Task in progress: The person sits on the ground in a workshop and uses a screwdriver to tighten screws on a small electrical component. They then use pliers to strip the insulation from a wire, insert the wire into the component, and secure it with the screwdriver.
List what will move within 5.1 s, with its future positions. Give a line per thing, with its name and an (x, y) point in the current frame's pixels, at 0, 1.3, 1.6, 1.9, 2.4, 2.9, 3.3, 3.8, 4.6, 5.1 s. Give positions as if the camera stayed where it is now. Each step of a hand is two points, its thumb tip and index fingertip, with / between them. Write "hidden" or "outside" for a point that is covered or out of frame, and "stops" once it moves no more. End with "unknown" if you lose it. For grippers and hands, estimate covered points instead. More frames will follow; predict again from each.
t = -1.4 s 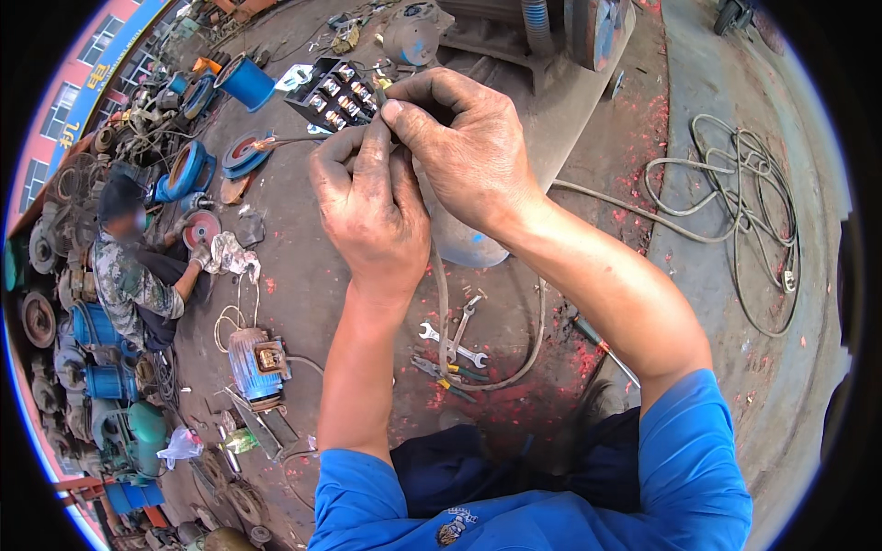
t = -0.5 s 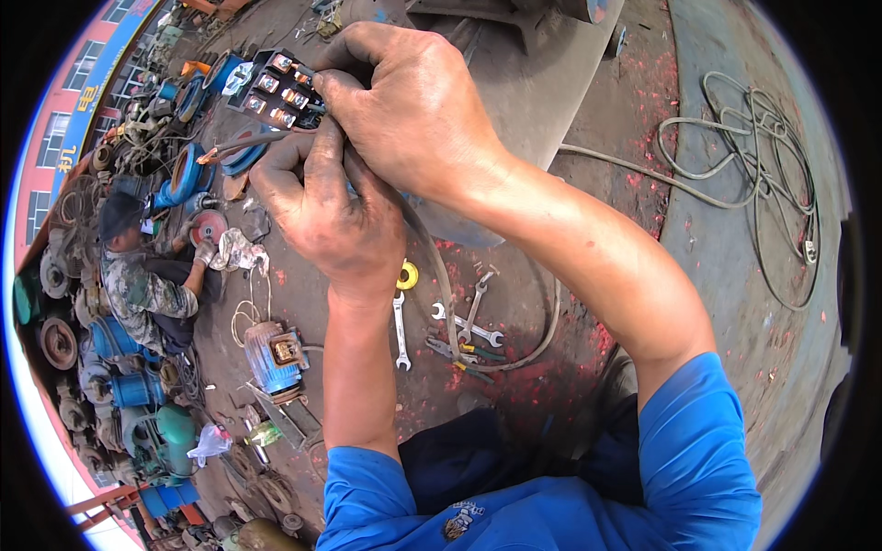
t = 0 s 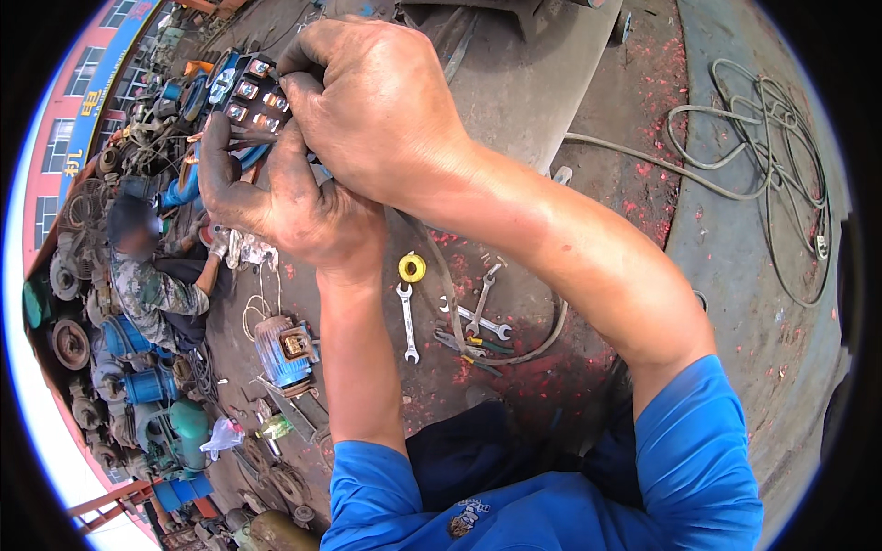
long screwdriver with dark green and orange handle: (633, 321) (633, 321) (633, 321) (643, 347) (627, 167) (597, 109) (587, 102) (580, 101) (582, 96) (597, 103)
grey power cable with stripped wire ends: (426, 241) hidden (404, 215) (412, 239) (410, 251) (406, 247) (402, 249) (401, 249) (405, 257) (407, 256)
right hand: (294, 83)/(295, 70) (655, 298)/(654, 287) (625, 309)/(624, 298) (622, 318)/(622, 296) (672, 182)/(760, 104) (705, 275)/(841, 252) (700, 265)/(842, 251) (698, 270)/(836, 273) (746, 319)/(823, 192) unknown

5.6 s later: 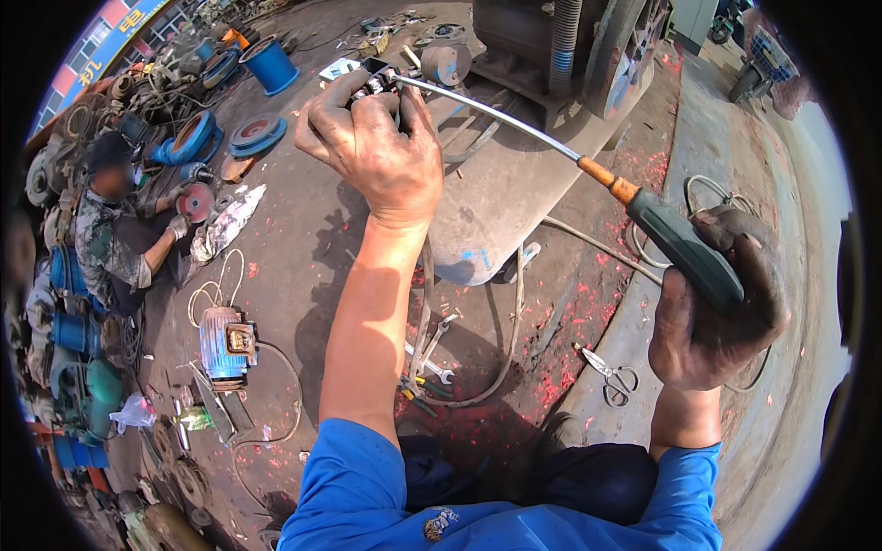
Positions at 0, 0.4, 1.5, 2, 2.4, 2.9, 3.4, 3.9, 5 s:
long screwdriver with dark green and orange handle: (606, 179) (610, 167) (597, 173) (597, 167) (595, 176) (588, 181) (594, 222) (580, 240) (632, 268)
left hand: (407, 93)/(400, 105) (408, 93)/(401, 104) (408, 95)/(400, 109) (410, 89)/(400, 105) (411, 89)/(401, 103) (413, 87)/(402, 103) (411, 103)/(402, 100) (422, 126)/(405, 122) (391, 126)/(373, 122)
right hand: (664, 279)/(744, 211) (679, 277)/(746, 194) (664, 235)/(649, 187) (665, 232)/(642, 181) (638, 210)/(628, 181) (626, 231)/(616, 193) (615, 273)/(616, 239) (622, 300)/(640, 274) (646, 316)/(653, 292)

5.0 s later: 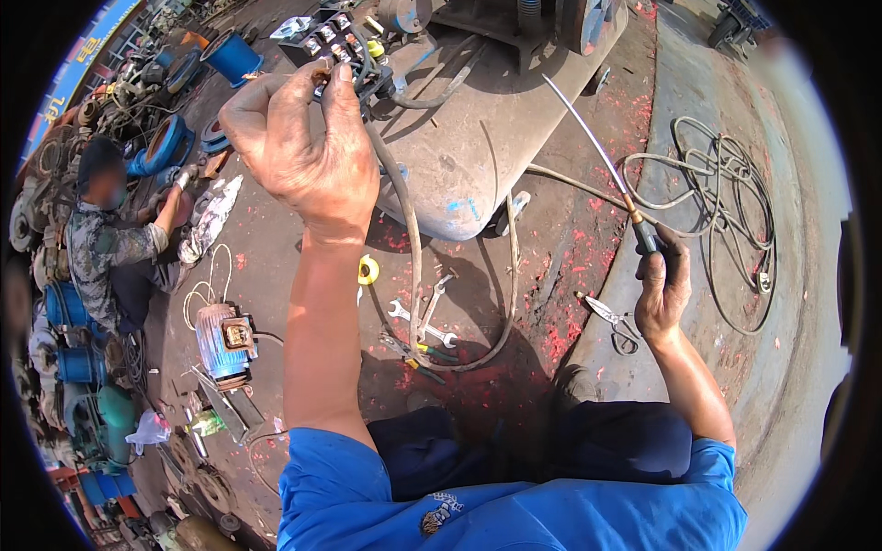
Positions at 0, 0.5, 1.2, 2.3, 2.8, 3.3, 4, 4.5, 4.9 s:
long screwdriver with dark green and orange handle: (630, 205) (610, 299) (615, 304) (615, 304) (615, 304) (615, 304) (615, 304) (615, 304) hidden
large metal scissors: (615, 322) (615, 322) (615, 322) (615, 322) (615, 322) (615, 322) (616, 322) (522, 74) (479, 68)
grey power cable with stripped wire ends: (407, 204) (412, 229) (398, 244) (408, 231) hidden hidden (396, 182) (381, 194) (379, 200)
left hand: (350, 72)/(329, 68) (409, 117)/(420, 91) (409, 127)/(426, 108) (426, 131)/(424, 114) unknown
right hand: (650, 255)/(654, 230) (614, 284)/(617, 258) (477, 115)/(466, 143) (452, 136)/(458, 118) (578, 216)/(578, 206) (629, 328)/(630, 311) (614, 340)/(622, 321) (447, 116)/(468, 28) (390, 106)/(418, 25)

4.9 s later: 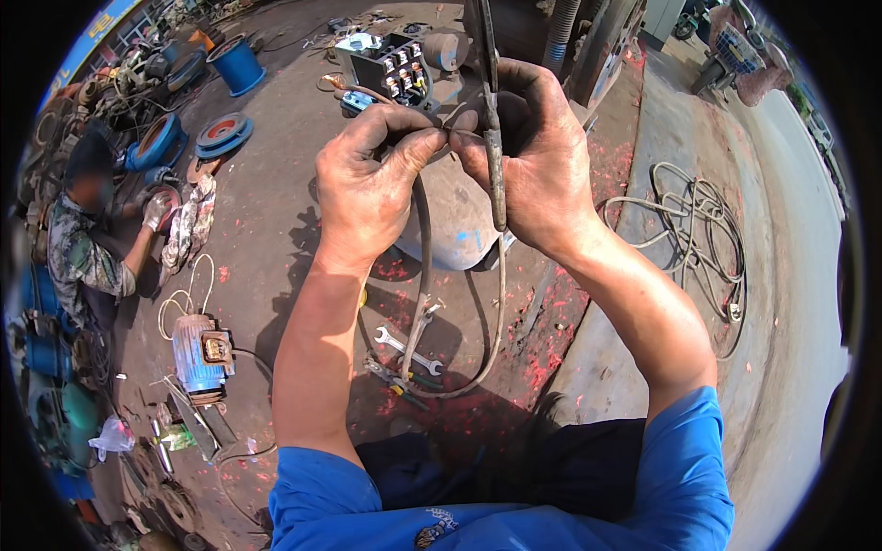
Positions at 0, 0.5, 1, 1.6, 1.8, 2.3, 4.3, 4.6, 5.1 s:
large metal scissors: (491, 110) (484, 120) (493, 122) (481, 133) (485, 130) (502, 123) (496, 190) (497, 190) (549, 166)
grey power cable with stripped wire ends: (423, 220) (432, 225) (435, 233) (434, 231) (436, 231) (442, 242) (427, 308) (430, 303) (436, 266)
left hand: (434, 138)/(428, 134) (438, 152)/(433, 138) (438, 159)/(432, 147) (428, 158)/(428, 146) (429, 160)/(431, 142) (437, 167)/(442, 155) (463, 192)/(460, 181) (459, 192)/(455, 181) (435, 163)/(427, 131)
right hand: (447, 138)/(480, 70) (449, 143)/(476, 80) (451, 150)/(477, 91) (443, 151)/(469, 93) (448, 149)/(472, 90) (446, 145)/(470, 98) (502, 228)/(516, 183) (498, 225)/(513, 187) (512, 196)/(531, 164)

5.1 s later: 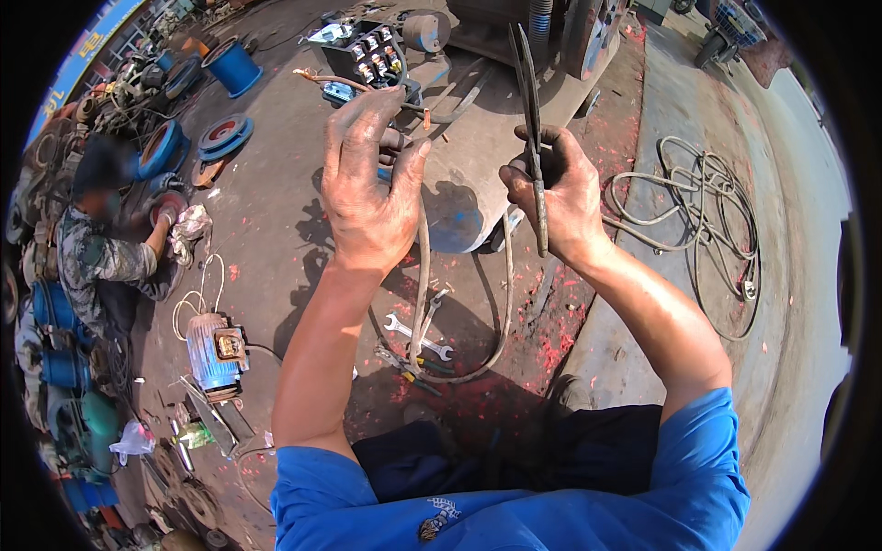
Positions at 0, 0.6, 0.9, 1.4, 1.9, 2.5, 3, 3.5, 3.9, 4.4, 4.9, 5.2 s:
large metal scissors: (533, 138) (589, 303) (581, 339) stops
grey power cable with stripped wire ends: (423, 248) (387, 289) (389, 300) (387, 291) (394, 304) (398, 265) (396, 269) (384, 314) (377, 325) (381, 321) stops
left hand: (415, 145)/(403, 113) (455, 151)/(449, 134) (466, 146)/(458, 136) (456, 139)/(451, 129) (460, 138)/(456, 120) (452, 130)/(453, 116) (450, 131)/(449, 116) (459, 133)/(451, 121) (461, 132)/(450, 118) (462, 145)/(448, 131) (458, 147)/(448, 130) (454, 146)/(450, 127)
right hand: (502, 173)/(521, 139) (585, 313)/(592, 299) (578, 301)/(579, 284) (491, 137)/(450, 120) (498, 110)/(495, 102) (487, 128)/(466, 98) (479, 105)/(479, 132) (501, 116)/(496, 106) (515, 92)/(517, 84) (486, 108)/(497, 107) (512, 99)/(515, 97) (504, 111)/(495, 101)

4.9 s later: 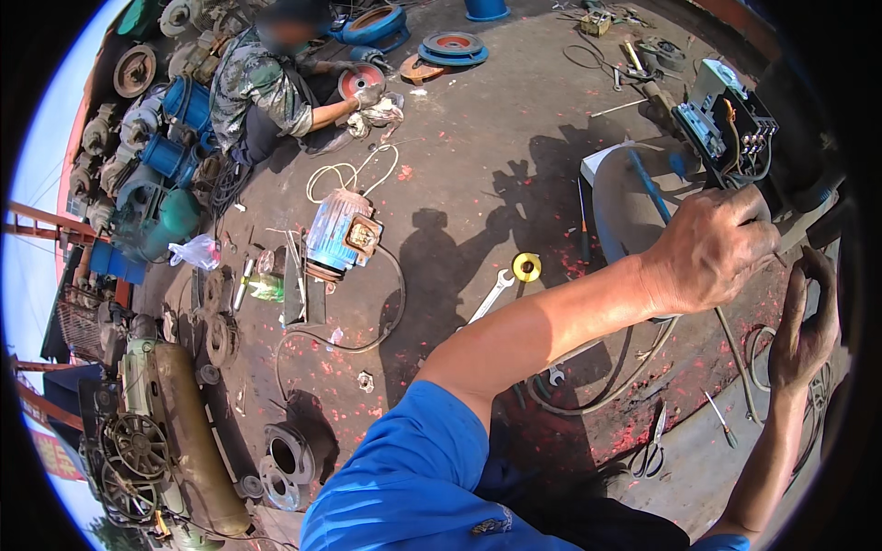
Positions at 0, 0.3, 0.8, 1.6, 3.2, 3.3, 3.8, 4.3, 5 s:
long screwdriver with dark green and orange handle: (721, 420) (721, 420) (721, 420) (721, 420) (721, 420) (721, 420) (721, 420) (721, 420) (702, 362)
grey power cable with stripped wire ends: (588, 346) (592, 344) (614, 395) (700, 297) (703, 303) (699, 303) (680, 268) (692, 274) (711, 284)
left hand: (752, 263)/(759, 248) (749, 259)/(761, 246) (760, 274)/(762, 255) (725, 196)/(727, 183) (729, 208)/(735, 186) (728, 213)/(731, 188) (708, 177)/(695, 160) unknown
right hand: (802, 264)/(800, 259) (790, 265)/(794, 257) (799, 256)/(785, 259) (743, 175)/(746, 167) (747, 168)/(744, 168) (740, 162)/(745, 155) (773, 254)/(773, 242) (715, 443)/(728, 427) (699, 386)/(706, 383)

